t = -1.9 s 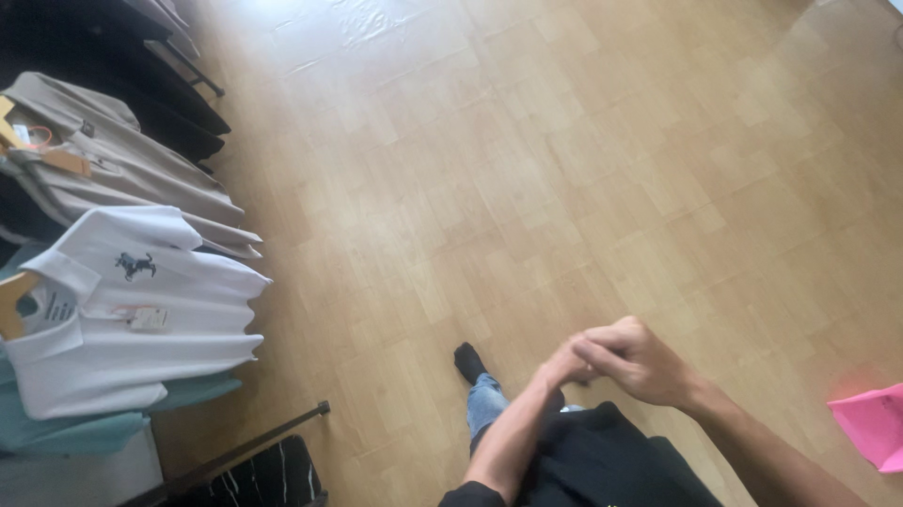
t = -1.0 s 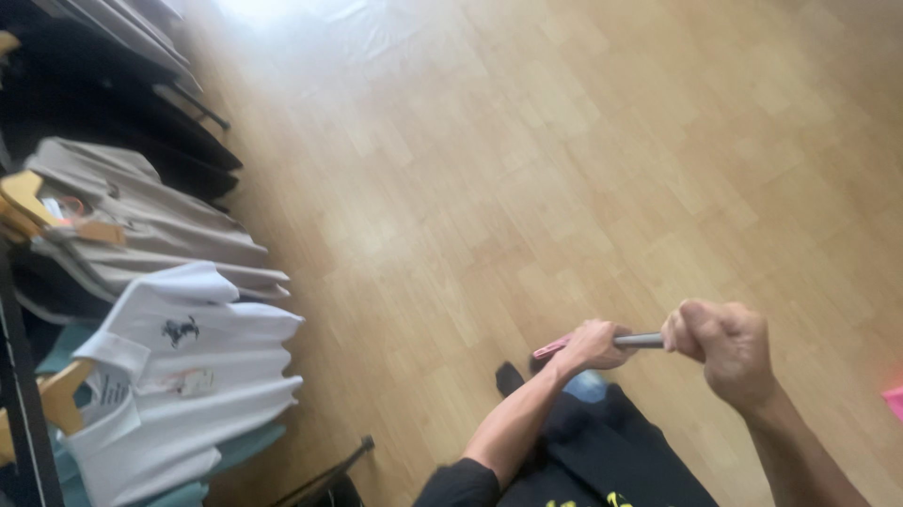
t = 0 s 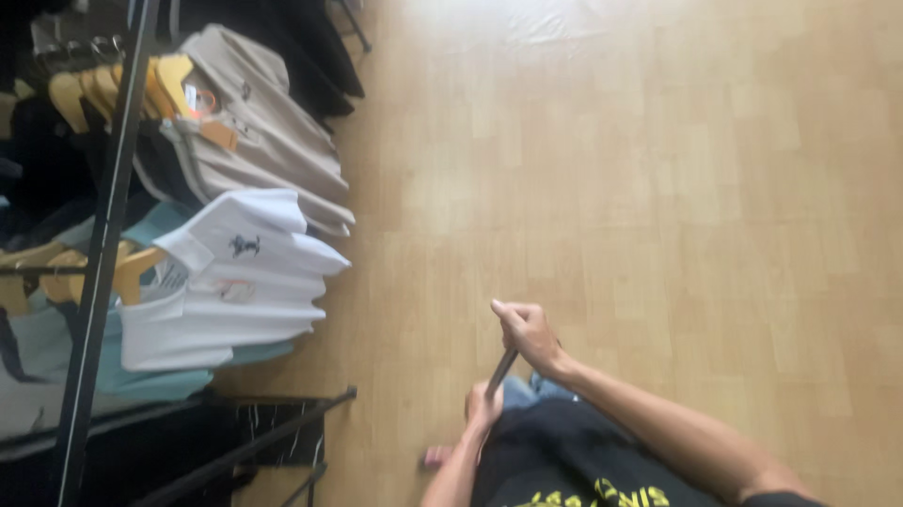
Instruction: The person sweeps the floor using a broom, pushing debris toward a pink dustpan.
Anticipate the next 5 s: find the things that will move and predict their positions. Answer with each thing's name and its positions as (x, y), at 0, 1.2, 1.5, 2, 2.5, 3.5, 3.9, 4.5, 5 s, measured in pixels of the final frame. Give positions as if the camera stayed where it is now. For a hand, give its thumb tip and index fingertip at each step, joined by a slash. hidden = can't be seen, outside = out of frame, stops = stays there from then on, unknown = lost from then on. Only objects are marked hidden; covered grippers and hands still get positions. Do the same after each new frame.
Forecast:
pink broom with metal handle: (497, 377) (520, 157) (461, 72) (444, 115) outside outside outside outside outside
left hand: (501, 379)/(499, 384) (535, 194)/(540, 190) (482, 97)/(478, 99) (455, 157)/(453, 168) (506, 3)/(500, 21) outside outside outside outside
right hand: (500, 298)/(516, 326) (543, 86)/(537, 133) (475, 33)/(474, 75) outside/(446, 9) outside outside outside outside outside

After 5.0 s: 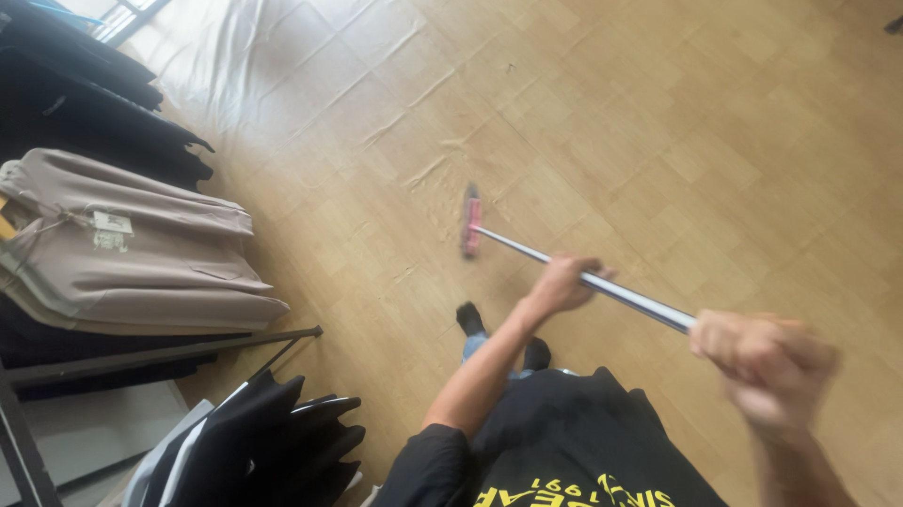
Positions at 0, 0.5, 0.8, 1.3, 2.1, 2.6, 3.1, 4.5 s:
pink broom with metal handle: (593, 282) (577, 236) (470, 152) (656, 108) outside outside outside outside
left hand: (612, 273)/(599, 279) (583, 262)/(582, 262) (480, 178)/(476, 180) (654, 161)/(667, 155) (707, 56)/(715, 56) (685, 41)/(679, 49) outside outside
right hand: (751, 343)/(765, 380) (635, 221)/(634, 251) (510, 132)/(508, 145) (685, 57)/(697, 47) outside outside outside outside

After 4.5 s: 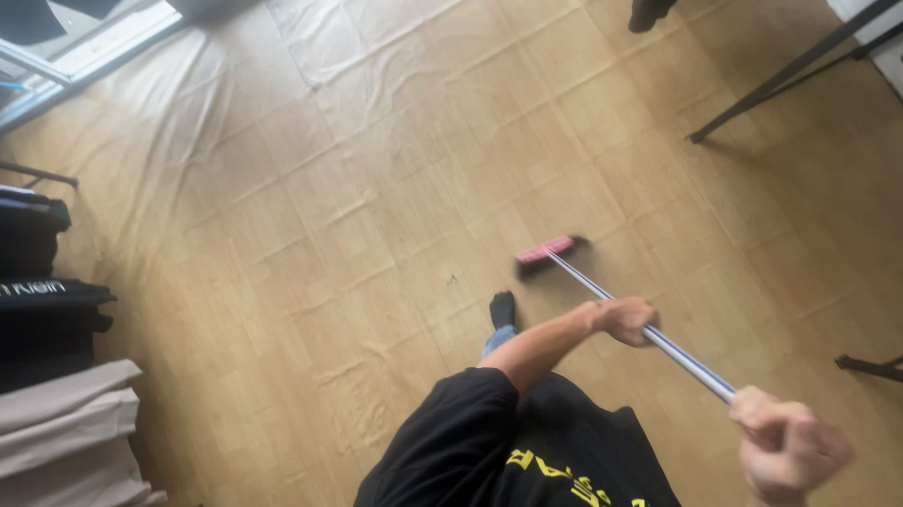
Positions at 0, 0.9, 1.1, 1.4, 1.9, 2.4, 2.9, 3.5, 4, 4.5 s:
pink broom with metal handle: (655, 335) (677, 237) (621, 160) (548, 49) (433, 231) (335, 121) (349, 131) outside (213, 181) (98, 107)
left hand: (654, 343)/(638, 337) (688, 263)/(686, 258) (623, 182)/(615, 176) (560, 62)/(540, 66) (439, 241)/(451, 254) (346, 127)/(357, 123) (370, 149)/(376, 159) outside/(266, 12) (247, 195)/(259, 207) (154, 107)/(167, 115)
right hand: (795, 413)/(748, 428) (766, 246)/(745, 258) (692, 183)/(690, 192) (624, 42)/(632, 47) (382, 135)/(376, 128) (321, 131)/(309, 120) (284, 38)/(296, 51) outside (134, 110)/(161, 119) outside/(29, 74)

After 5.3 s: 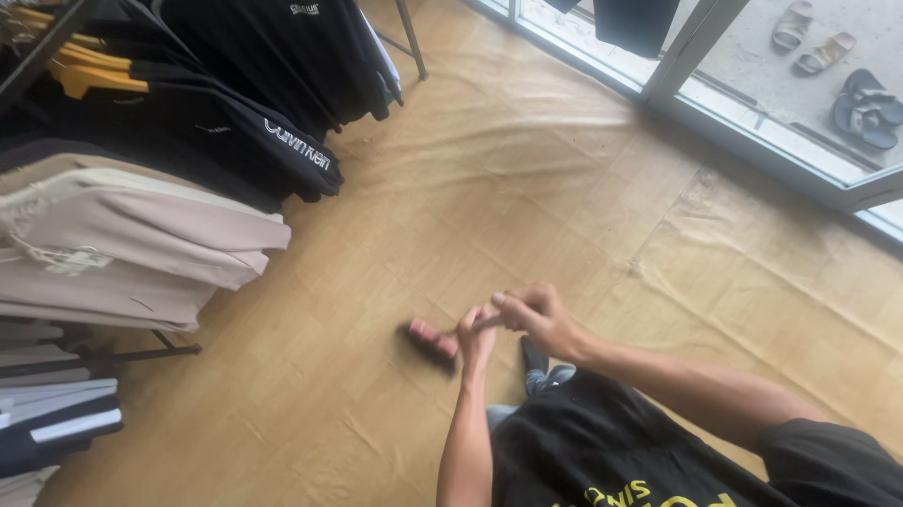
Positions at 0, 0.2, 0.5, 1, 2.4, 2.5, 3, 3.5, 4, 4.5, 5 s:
pink broom with metal handle: (484, 324) (531, 254) (525, 210) (343, 285) (192, 359) (163, 382) (59, 462) outside outside outside outside
left hand: (488, 308)/(486, 321) (548, 235)/(546, 242) (549, 206)/(543, 211) (366, 282)/(367, 291) (250, 347)/(259, 350) (222, 368)/(231, 372) (125, 421)/(125, 426) outside outside outside outside
right hand: (501, 297)/(515, 326) (507, 299)/(538, 320) (557, 171)/(558, 201) (330, 242)/(344, 265) (66, 325)/(109, 312) (26, 327)/(73, 314) outside outside outside outside outside

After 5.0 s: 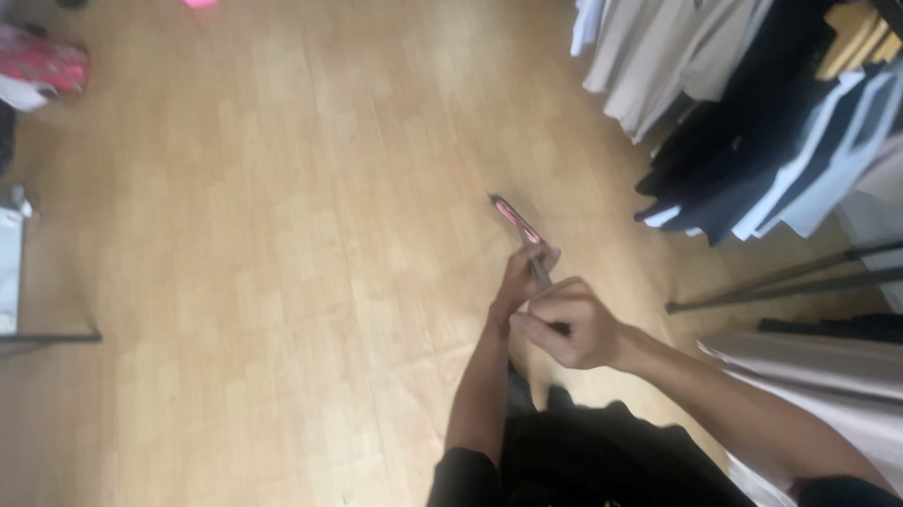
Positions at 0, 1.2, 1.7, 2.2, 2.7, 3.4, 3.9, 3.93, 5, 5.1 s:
pink broom with metal handle: (539, 272) (532, 123) (388, 118) (433, 21) (334, 62) outside outside outside outside outside
left hand: (553, 258)/(549, 258) (554, 152)/(554, 148) (403, 137)/(392, 146) (472, 51)/(452, 74) (351, 94)/(350, 100) outside/(414, 10) (353, 4)/(350, 16) outside/(354, 5) outside outside
right hand: (517, 318)/(555, 335) (532, 66)/(527, 93) (430, 73)/(423, 93) outside outside/(380, 2) outside outside outside outside outside

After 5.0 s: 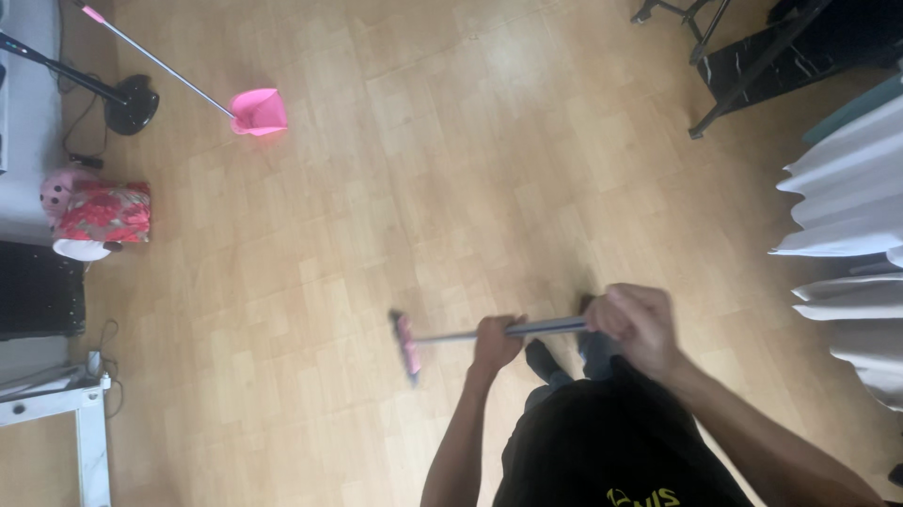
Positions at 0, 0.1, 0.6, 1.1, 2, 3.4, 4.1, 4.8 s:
pink broom with metal handle: (518, 328) (550, 300) (615, 197) (530, 160) (481, 63) outside outside outside
left hand: (525, 318)/(516, 332) (563, 291)/(557, 304) (627, 202)/(610, 216) (524, 187)/(520, 191) (483, 106)/(481, 110) outside outside outside
right hand: (618, 291)/(624, 333) (663, 293)/(666, 336) (644, 179)/(662, 211) (627, 77)/(631, 111) outside/(548, 14) outside outside outside

